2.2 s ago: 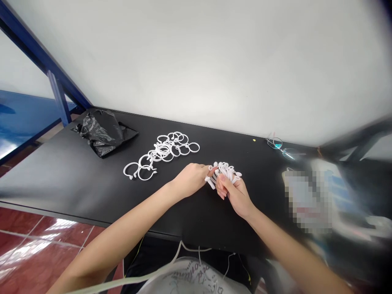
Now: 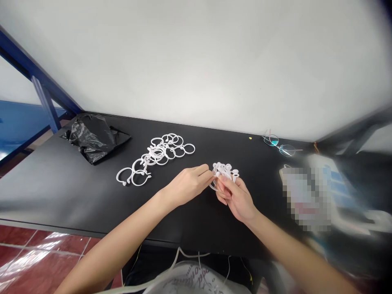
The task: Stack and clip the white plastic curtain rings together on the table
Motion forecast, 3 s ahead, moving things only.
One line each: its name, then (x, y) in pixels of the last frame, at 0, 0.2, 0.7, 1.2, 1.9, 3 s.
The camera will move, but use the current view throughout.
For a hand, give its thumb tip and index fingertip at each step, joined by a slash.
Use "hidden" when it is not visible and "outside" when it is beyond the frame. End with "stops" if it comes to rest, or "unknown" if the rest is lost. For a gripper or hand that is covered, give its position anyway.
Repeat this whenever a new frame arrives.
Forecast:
bunch of white curtain rings: (224, 173) (229, 172) (231, 165) (166, 150) (164, 149) (208, 171)
pile of loose white curtain rings: (156, 154) (156, 154) (156, 154) (156, 154) (158, 154) (202, 175)
left hand: (213, 177)/(206, 184) (212, 174)/(205, 185) (196, 159)/(196, 160) (127, 155)/(130, 150) (158, 166)/(149, 134) (190, 154)/(192, 151)
right hand: (219, 174)/(224, 192) (224, 174)/(230, 194) (224, 167)/(219, 174) (163, 163)/(167, 162) (169, 166)/(170, 135) (217, 166)/(216, 158)

